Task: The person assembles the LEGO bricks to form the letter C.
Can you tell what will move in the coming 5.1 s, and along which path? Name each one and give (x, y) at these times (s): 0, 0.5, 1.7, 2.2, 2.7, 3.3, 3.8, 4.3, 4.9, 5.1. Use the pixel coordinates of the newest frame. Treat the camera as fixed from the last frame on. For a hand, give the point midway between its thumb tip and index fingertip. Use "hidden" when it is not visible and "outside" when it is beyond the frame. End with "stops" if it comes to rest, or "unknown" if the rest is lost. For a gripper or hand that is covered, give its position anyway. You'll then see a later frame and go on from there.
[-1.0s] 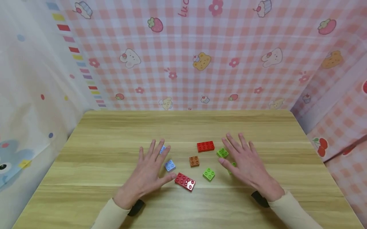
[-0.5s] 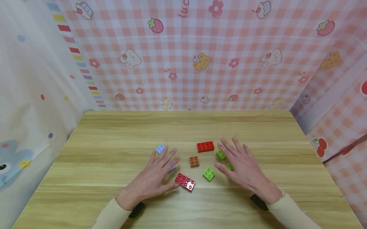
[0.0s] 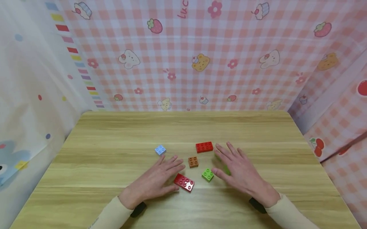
long red brick: (184, 183) (184, 183) (190, 183) (194, 181) stops
square lime green brick: (208, 175) (208, 175) (212, 175) (217, 173) (214, 178) (208, 178) (205, 179) stops
left hand: (181, 175) (183, 179) (186, 181) (190, 180) stops
right hand: (211, 157) (207, 165) (208, 173) (212, 172) (209, 175) (204, 176) (200, 176) stops

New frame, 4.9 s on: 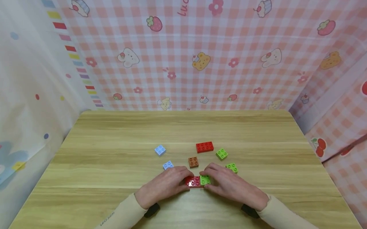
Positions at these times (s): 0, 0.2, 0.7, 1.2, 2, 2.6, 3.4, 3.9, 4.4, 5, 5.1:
square light blue brick: (168, 165) (168, 165) (168, 165) (168, 165) (168, 170) (172, 174) (178, 177) (183, 180) (185, 180) stops
left hand: (191, 180) (191, 180) (183, 174) (175, 168) (171, 167) (175, 172) (180, 174) (185, 177) stops

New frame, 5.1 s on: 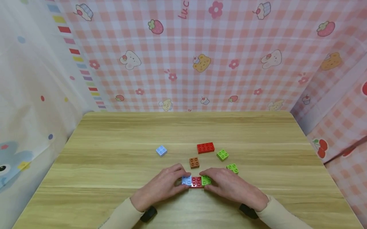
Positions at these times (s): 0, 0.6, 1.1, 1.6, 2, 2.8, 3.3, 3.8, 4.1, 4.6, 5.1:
square light blue brick: (161, 151) (161, 151) (161, 151) (161, 151) (161, 151) (161, 151) (161, 151) (161, 153) (162, 153) (165, 157) (170, 163)
left hand: (188, 179) (188, 179) (189, 178) (179, 166) (173, 157) (167, 150) (166, 151) (164, 151) (165, 151) (168, 155) (174, 162)

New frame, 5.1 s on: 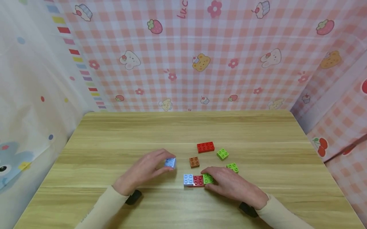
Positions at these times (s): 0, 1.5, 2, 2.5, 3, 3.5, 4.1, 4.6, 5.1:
square light blue brick: (170, 163) (185, 176) (187, 177) stops
left hand: (174, 162) (189, 174) (189, 175) (190, 175) (191, 176) (191, 177) (187, 176) (187, 176) unknown

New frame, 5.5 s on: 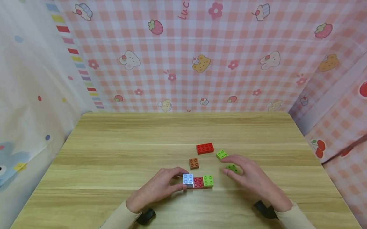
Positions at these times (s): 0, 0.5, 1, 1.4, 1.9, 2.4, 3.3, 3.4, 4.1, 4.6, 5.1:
square lime green brick: (232, 169) (232, 169) (232, 169) (232, 169) (232, 170) (231, 168) (226, 165) (225, 164) (216, 164) (208, 166) (202, 168)
right hand: (219, 163) (224, 164) (226, 165) (226, 166) (226, 167) (227, 166) (221, 162) (220, 162) (212, 162) (205, 164) (198, 167)

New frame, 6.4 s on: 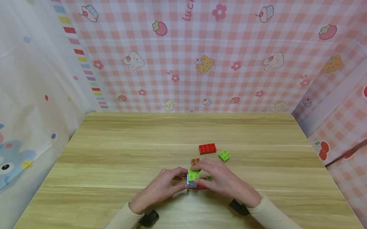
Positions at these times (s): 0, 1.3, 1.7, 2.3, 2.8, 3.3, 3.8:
right hand: (190, 174) (190, 175) (198, 167) (195, 162) (193, 161) (195, 161) (197, 162)

